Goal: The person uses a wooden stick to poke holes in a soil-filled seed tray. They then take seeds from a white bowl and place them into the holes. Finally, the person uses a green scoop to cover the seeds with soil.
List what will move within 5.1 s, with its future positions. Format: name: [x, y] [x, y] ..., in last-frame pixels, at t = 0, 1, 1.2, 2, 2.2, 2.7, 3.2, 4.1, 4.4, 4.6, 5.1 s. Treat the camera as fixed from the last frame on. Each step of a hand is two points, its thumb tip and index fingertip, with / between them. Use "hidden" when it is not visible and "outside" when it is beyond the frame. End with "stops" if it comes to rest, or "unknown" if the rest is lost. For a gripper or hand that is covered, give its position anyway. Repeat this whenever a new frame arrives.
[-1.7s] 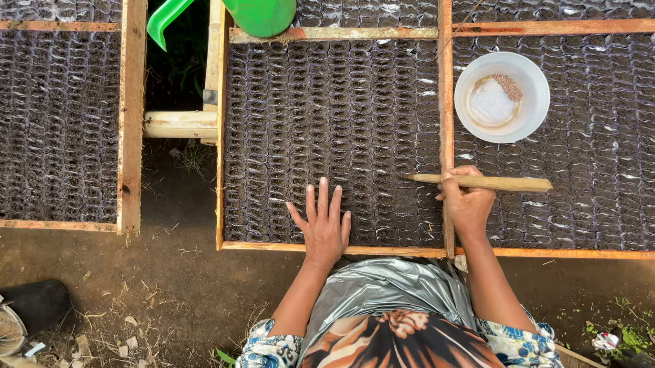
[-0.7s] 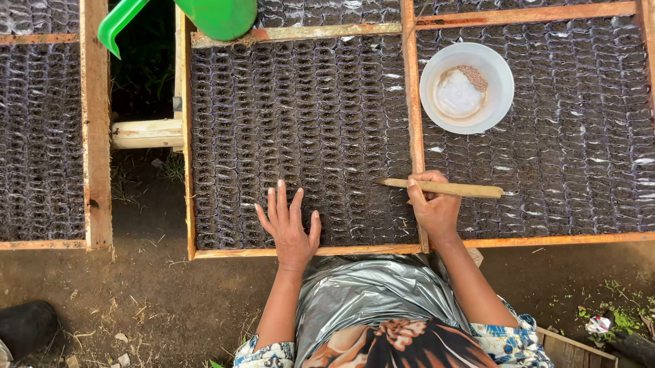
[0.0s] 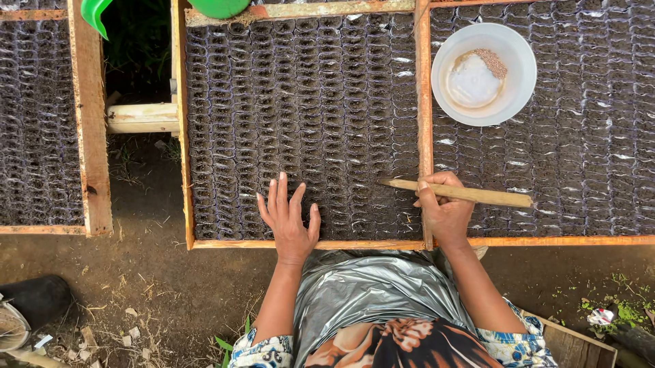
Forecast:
pointed wooden stick: [456, 192] [478, 201] [474, 201] [470, 209] [460, 209] [480, 217] [463, 221] [471, 237] stops
right hand: [423, 184]/[423, 180] [442, 187]/[443, 186] [437, 189]/[437, 188] [433, 199]/[432, 198] [424, 202]/[424, 199] [443, 207]/[442, 204] [423, 212]/[425, 209] [430, 225]/[430, 224] [428, 225]/[429, 222] [428, 229]/[430, 223] [427, 232]/[426, 231]

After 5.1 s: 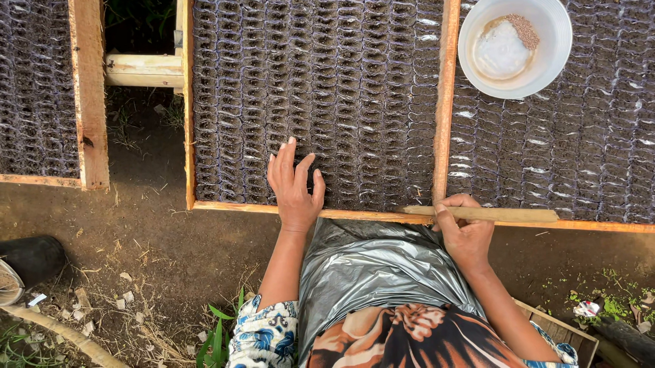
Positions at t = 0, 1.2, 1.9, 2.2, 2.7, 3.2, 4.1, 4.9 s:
pointed wooden stick: [480, 213] [523, 230] [524, 217] [503, 211] [512, 203] [514, 204] [507, 181] [504, 170]
right hand: [438, 206]/[438, 204] [476, 210]/[476, 210] [478, 199]/[479, 198] [467, 195]/[467, 194] [471, 186]/[471, 186] [475, 185]/[475, 186] [467, 167]/[467, 168] [467, 158]/[467, 158]

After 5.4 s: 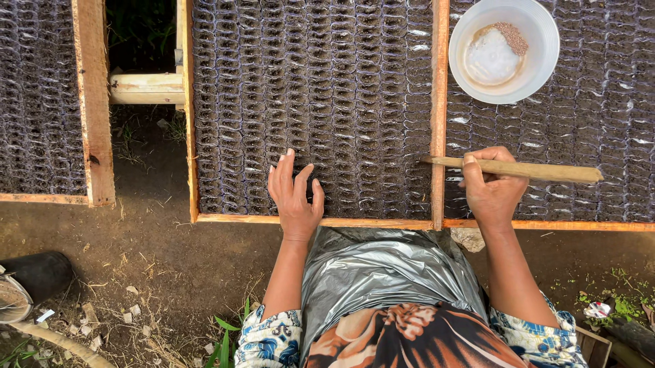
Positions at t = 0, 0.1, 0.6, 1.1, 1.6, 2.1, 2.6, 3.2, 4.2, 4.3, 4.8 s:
pointed wooden stick: [511, 168] [504, 164] [515, 167] [489, 162] [487, 152] [498, 144] [508, 139] [499, 132] [495, 113] [491, 112] [492, 106]
left hand: [313, 180]/[312, 167] [313, 180]/[313, 167] [313, 180]/[313, 167] [313, 181]/[313, 168] [314, 182]/[314, 169] [315, 183]/[315, 171] [314, 183]/[314, 171] [313, 182]/[313, 170] [320, 185]/[321, 172] [323, 186]/[325, 172] [313, 189]/[312, 170]
right hand: [470, 156]/[470, 156] [463, 156]/[463, 156] [473, 153]/[475, 152] [458, 150]/[459, 149] [456, 143]/[458, 143] [467, 134]/[468, 133] [478, 127]/[480, 127] [470, 120]/[472, 122] [465, 103]/[465, 104] [464, 101]/[465, 102] [463, 96]/[466, 94]

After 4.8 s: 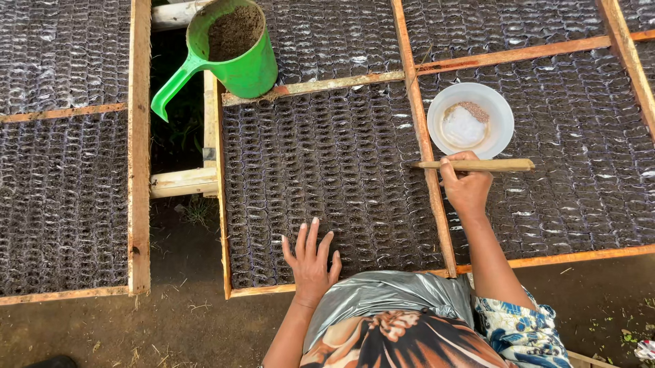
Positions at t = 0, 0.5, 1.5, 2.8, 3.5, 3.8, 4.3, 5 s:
pointed wooden stick: [472, 165] [486, 161] [466, 152] [462, 141] [456, 134] [455, 132] [449, 122] [447, 115]
right hand: [447, 160]/[449, 158] [457, 153]/[460, 158] [441, 145]/[442, 149] [439, 133]/[439, 137] [435, 126]/[435, 130] [437, 126]/[438, 130] [429, 116]/[431, 120] [428, 110]/[431, 114]

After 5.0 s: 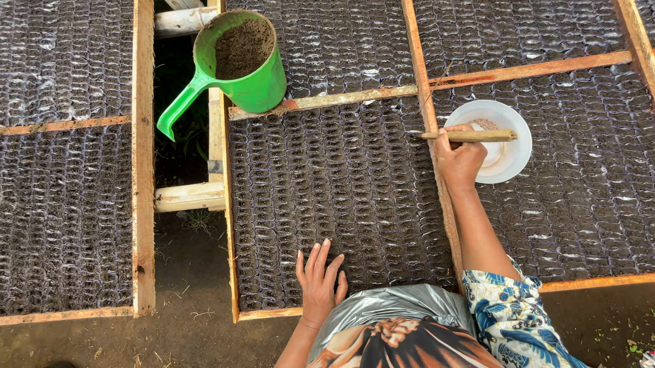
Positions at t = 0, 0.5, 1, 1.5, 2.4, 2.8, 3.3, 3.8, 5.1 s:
pointed wooden stick: [464, 136] [470, 125] [475, 121] [466, 115] [468, 103] [457, 99] [459, 87] [468, 98] [535, 217]
right hand: [444, 130]/[447, 134] [446, 120]/[448, 125] [452, 115]/[453, 119] [444, 113]/[447, 118] [448, 100]/[449, 103] [435, 97]/[438, 102] [440, 89]/[443, 102] [445, 93]/[446, 97] [544, 186]/[537, 175]

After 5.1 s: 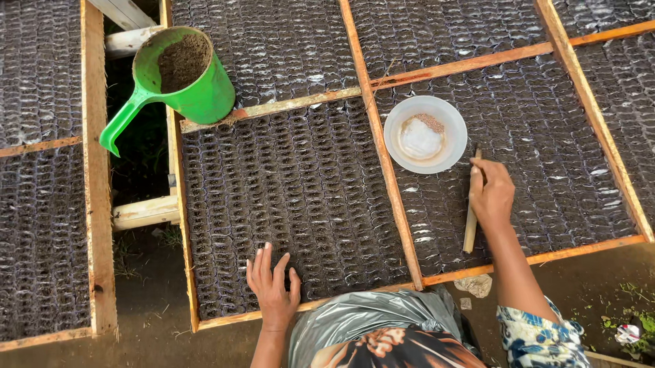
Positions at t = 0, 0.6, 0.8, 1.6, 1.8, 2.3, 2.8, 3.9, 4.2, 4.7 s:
white plastic seed bowl: [425, 134] [428, 134] [432, 149] [392, 279] [391, 293] [372, 332] [355, 354] [364, 345] [370, 338] [377, 331]
left hand: [290, 269]/[288, 257] [333, 260]/[336, 246] [361, 256]/[357, 235] [367, 302]/[354, 278] [367, 314]/[355, 288] [350, 361]/[346, 333] outside/[326, 360] outside/[339, 348] outside/[335, 341] [354, 359]/[343, 328]
right hand: [478, 170]/[473, 160] [467, 134]/[469, 132] [473, 143]/[475, 139] [402, 259]/[401, 259] [396, 269]/[395, 268] [386, 287]/[388, 286] [382, 279]/[389, 279] [375, 264]/[389, 265] [373, 266]/[388, 268] [379, 303]/[385, 303]

